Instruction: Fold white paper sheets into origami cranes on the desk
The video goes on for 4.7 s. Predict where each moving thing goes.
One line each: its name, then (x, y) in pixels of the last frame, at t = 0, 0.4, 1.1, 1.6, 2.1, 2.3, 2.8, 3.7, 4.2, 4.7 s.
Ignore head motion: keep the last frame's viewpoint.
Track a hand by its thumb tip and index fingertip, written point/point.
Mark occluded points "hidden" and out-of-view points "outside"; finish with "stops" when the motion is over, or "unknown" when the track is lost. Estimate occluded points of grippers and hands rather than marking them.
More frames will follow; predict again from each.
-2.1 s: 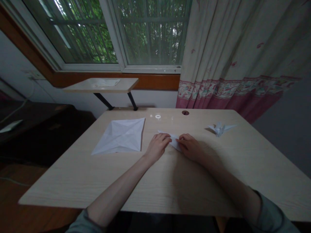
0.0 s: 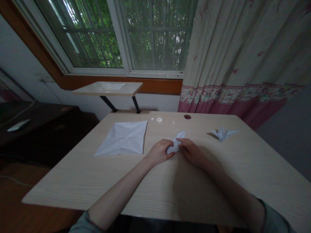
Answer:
left hand: (173, 153)/(175, 147) (170, 153)/(175, 148) (166, 148)/(174, 147) (171, 153)/(175, 148) (172, 148)/(174, 148) (171, 150)/(174, 150) (174, 149)/(175, 147) stops

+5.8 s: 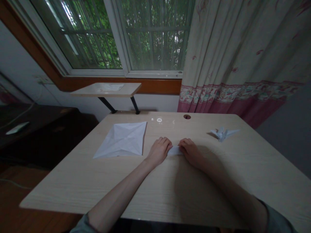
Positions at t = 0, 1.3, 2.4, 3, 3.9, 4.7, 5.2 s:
left hand: (172, 145)/(171, 147) (173, 146)/(172, 143) (177, 153)/(173, 149) (176, 151)/(175, 145) (175, 153)/(176, 147) (175, 153)/(175, 145) (170, 147)/(175, 145)

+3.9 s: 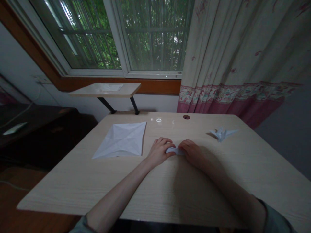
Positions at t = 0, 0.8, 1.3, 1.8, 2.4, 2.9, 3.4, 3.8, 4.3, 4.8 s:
left hand: (175, 153)/(175, 147) (175, 153)/(175, 146) (170, 148)/(174, 146) (168, 148)/(174, 145) (168, 152)/(174, 147) (173, 149)/(174, 148) (172, 148)/(174, 143) (171, 147)/(171, 134) (171, 147)/(174, 143) (171, 147)/(175, 145)
right hand: (185, 150)/(179, 151) (182, 149)/(177, 149) (180, 149)/(175, 150) (181, 150)/(175, 148) (181, 152)/(176, 146) (180, 149)/(176, 149) (180, 149)/(177, 145) (181, 148)/(177, 134) (180, 148)/(174, 141) (179, 149)/(174, 142)

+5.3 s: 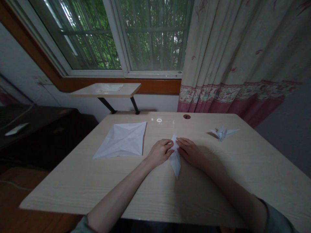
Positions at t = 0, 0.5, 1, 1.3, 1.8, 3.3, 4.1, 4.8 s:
partly folded white origami paper: (175, 154) (176, 153) (177, 153) (180, 149) (181, 139) (175, 142) (177, 153) (176, 151)
left hand: (173, 151)/(175, 146) (174, 148)/(175, 144) (175, 148)/(176, 145) (175, 148)/(177, 142) (174, 148)/(175, 133) (170, 145)/(173, 140) (169, 150)/(173, 145) (171, 154)/(174, 149)
right hand: (180, 149)/(174, 142) (183, 143)/(183, 148) (180, 145)/(180, 150) (182, 144)/(180, 146) (186, 144)/(181, 138) (182, 147)/(177, 146) (184, 150)/(177, 147) unknown

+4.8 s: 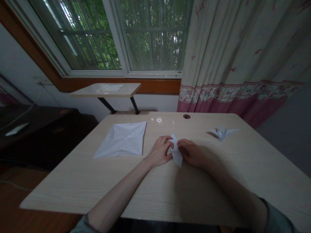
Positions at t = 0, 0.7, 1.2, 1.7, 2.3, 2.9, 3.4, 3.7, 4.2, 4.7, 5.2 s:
partly folded white origami paper: (176, 151) (175, 144) (175, 144) (175, 145) (175, 145) (174, 145) (175, 143) (175, 139) (175, 138) (174, 139) (174, 140)
left hand: (171, 154)/(174, 149) (173, 150)/(174, 143) (171, 149)/(174, 134) (171, 148)/(177, 138) (173, 148)/(174, 141) (174, 154)/(175, 142) (175, 150)/(174, 143) (175, 149)/(175, 137) (172, 144)/(168, 132) (174, 145)/(172, 145) (175, 146)/(173, 146)

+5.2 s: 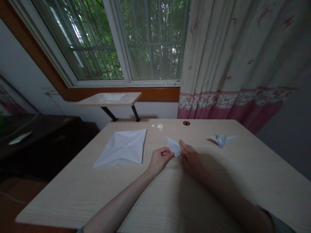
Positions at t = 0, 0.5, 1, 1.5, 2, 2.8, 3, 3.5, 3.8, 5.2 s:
partly folded white origami paper: (174, 148) (173, 147) (173, 148) (175, 148) (176, 149) (176, 150) (176, 152) (177, 154) (176, 155) (177, 158)
right hand: (184, 153)/(177, 143) (184, 154)/(176, 145) (179, 158)/(173, 149) (181, 156)/(175, 150) (181, 156)/(177, 152) (181, 159)/(178, 149) (181, 161)/(177, 154) (179, 163)/(177, 156) (179, 161)/(176, 157) (184, 155)/(184, 158)

